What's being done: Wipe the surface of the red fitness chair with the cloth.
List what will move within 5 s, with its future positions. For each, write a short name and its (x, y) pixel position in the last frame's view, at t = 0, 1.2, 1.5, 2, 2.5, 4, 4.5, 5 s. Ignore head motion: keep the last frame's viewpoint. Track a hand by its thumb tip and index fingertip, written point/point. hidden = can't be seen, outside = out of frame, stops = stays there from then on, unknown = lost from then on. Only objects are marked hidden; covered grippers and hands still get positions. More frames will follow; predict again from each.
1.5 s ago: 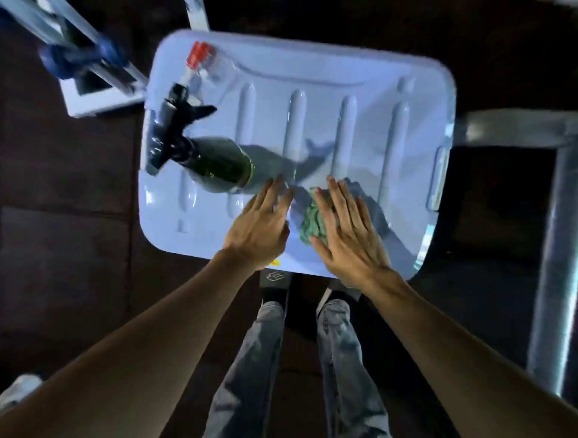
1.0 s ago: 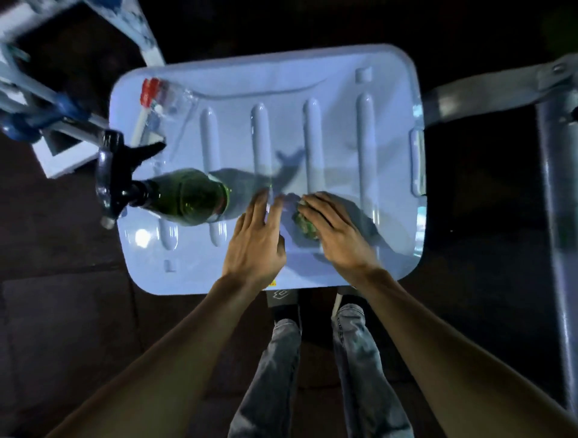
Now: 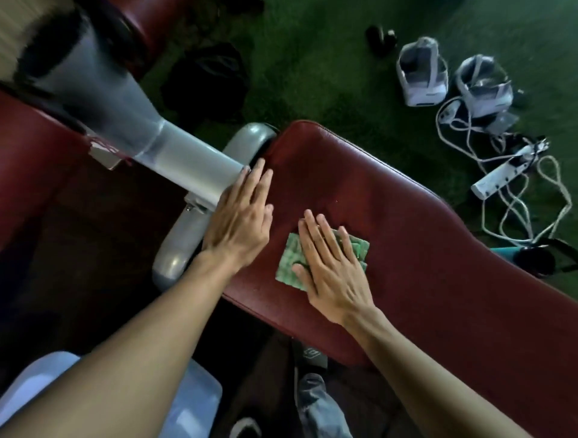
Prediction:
green cleaning cloth: (318, 260) (354, 197) (404, 241) (390, 234) (354, 169) (451, 263) (457, 263) (530, 308)
left hand: (270, 206)/(267, 169) (289, 200)/(291, 162) (290, 200)/(291, 162) (290, 199)/(291, 162) (277, 205)/(272, 160) (369, 230)/(373, 191) (368, 229)/(373, 190) (478, 280)/(483, 244)
right hand: (304, 251)/(316, 213) (334, 202)/(364, 177) (389, 227)/(424, 210) (366, 213)/(399, 189) (334, 159)/(361, 133) (428, 245)/(464, 231) (442, 255)/(475, 235) (509, 306)/(538, 288)

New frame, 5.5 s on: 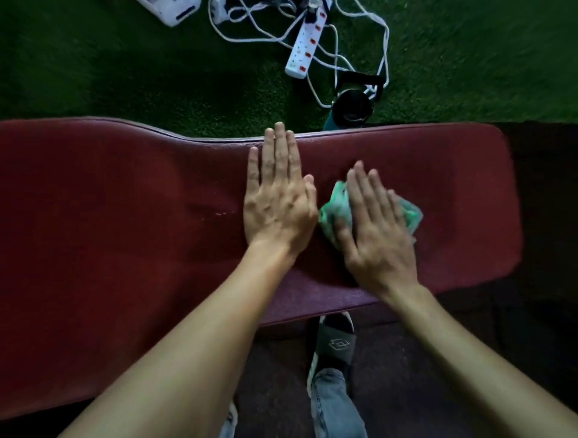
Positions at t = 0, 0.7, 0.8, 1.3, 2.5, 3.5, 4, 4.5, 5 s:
green cleaning cloth: (368, 217) (473, 209) (474, 168) (424, 204) (267, 210) (251, 270) (180, 285) (336, 246) (355, 256)
left hand: (303, 177)/(281, 132) (336, 179)/(316, 133) (334, 178)/(312, 134) (437, 211)/(439, 165) (289, 217)/(269, 172) (272, 289)/(269, 237) (68, 276)/(49, 223) (131, 283)/(98, 234) (179, 253)/(153, 203)
right hand: (342, 218)/(354, 176) (457, 187)/(484, 163) (462, 153)/(494, 134) (497, 215)/(505, 187) (372, 211)/(387, 175) (354, 221)/(368, 184) (152, 295)/(152, 243) (306, 244)/(350, 209) (332, 256)/(370, 220)

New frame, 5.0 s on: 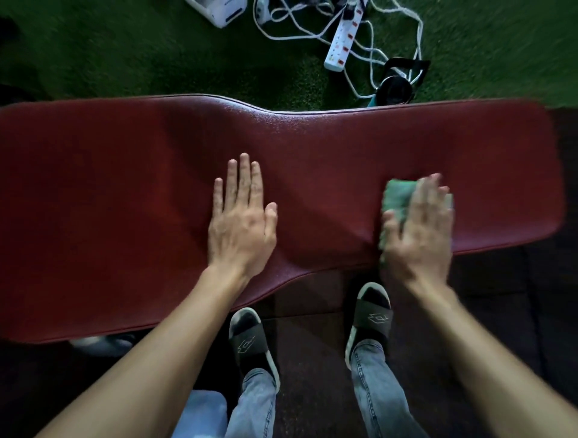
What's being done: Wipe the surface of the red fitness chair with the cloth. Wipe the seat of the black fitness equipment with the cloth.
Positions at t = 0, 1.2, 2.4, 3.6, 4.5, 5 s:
green cleaning cloth: (414, 213) (314, 191) (287, 216) hidden hidden hidden
left hand: (266, 205)/(247, 163) (239, 217)/(216, 178) (154, 236)/(141, 194) unknown
right hand: (393, 212)/(427, 182) (285, 185)/(309, 150) (298, 233)/(286, 186) unknown

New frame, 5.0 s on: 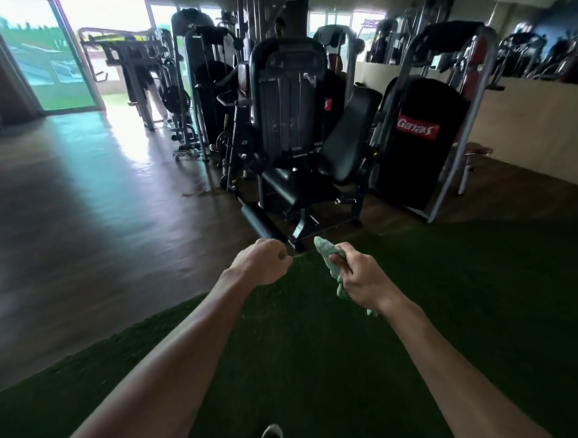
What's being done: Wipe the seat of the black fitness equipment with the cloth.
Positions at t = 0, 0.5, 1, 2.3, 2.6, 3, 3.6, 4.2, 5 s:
green cleaning cloth: (337, 266) (317, 173) (309, 145) (281, 178) (288, 181) (276, 177) (278, 176) (288, 175) (289, 179)
left hand: (288, 256)/(279, 268) (291, 166)/(287, 172) (286, 147)/(285, 152) (265, 178)/(263, 176) (281, 179)/(274, 183) (275, 172)/(264, 179) (280, 173)/(267, 176) (293, 174)/(291, 170) (283, 171)/(287, 169)
right hand: (330, 252)/(330, 256) (313, 162)/(313, 167) (306, 140)/(307, 145) (278, 182)/(272, 181) (289, 174)/(284, 173) (290, 176)/(287, 173) (290, 176)/(287, 173) (307, 172)/(309, 173) (285, 173)/(292, 173)

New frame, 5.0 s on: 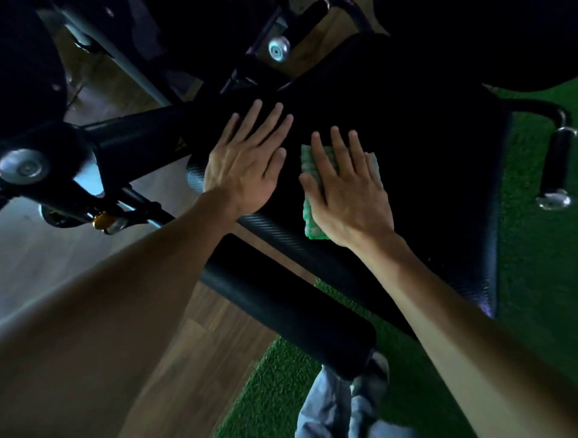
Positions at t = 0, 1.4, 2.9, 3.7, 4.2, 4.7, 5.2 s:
green cleaning cloth: (339, 191) (393, 253) (451, 143) (427, 96) (357, 84) (381, 173) (342, 195)
left hand: (280, 146)/(284, 112) (294, 147)/(300, 107) (348, 124)/(336, 81) (347, 124)/(333, 79) (310, 119)/(280, 74) (269, 130)/(252, 90) (228, 142)/(210, 116)
right hand: (308, 173)/(324, 133) (373, 229)/(409, 196) (443, 115)/(474, 101) (412, 72)/(442, 70) (333, 68)/(347, 44) (368, 142)/(378, 116) (330, 169)/(346, 135)

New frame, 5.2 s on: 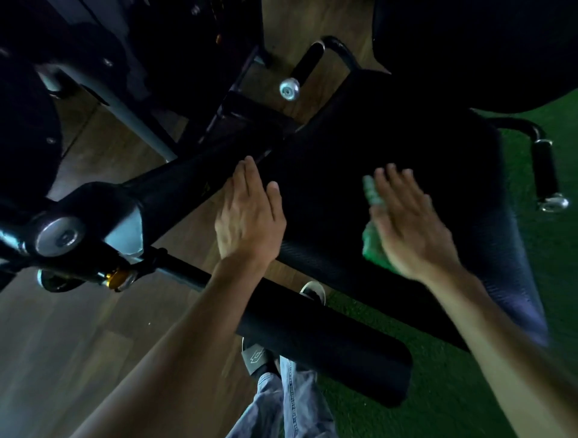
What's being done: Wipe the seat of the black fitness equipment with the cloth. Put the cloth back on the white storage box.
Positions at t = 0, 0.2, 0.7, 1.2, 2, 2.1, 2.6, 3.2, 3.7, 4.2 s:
green cleaning cloth: (388, 224) (360, 162) (345, 153) (375, 245) (460, 187) (468, 185) outside hidden hidden hidden
left hand: (271, 184)/(246, 160) (274, 185)/(251, 159) (273, 185)/(249, 158) (271, 184)/(245, 157) (364, 176)/(337, 144) (364, 176)/(338, 143) (494, 276)/(459, 244) unknown
right hand: (377, 201)/(382, 167) (339, 143)/(354, 119) (329, 130)/(334, 110) (356, 237)/(337, 200) (452, 170)/(457, 142) (440, 176)/(447, 146) outside/(571, 315) unknown

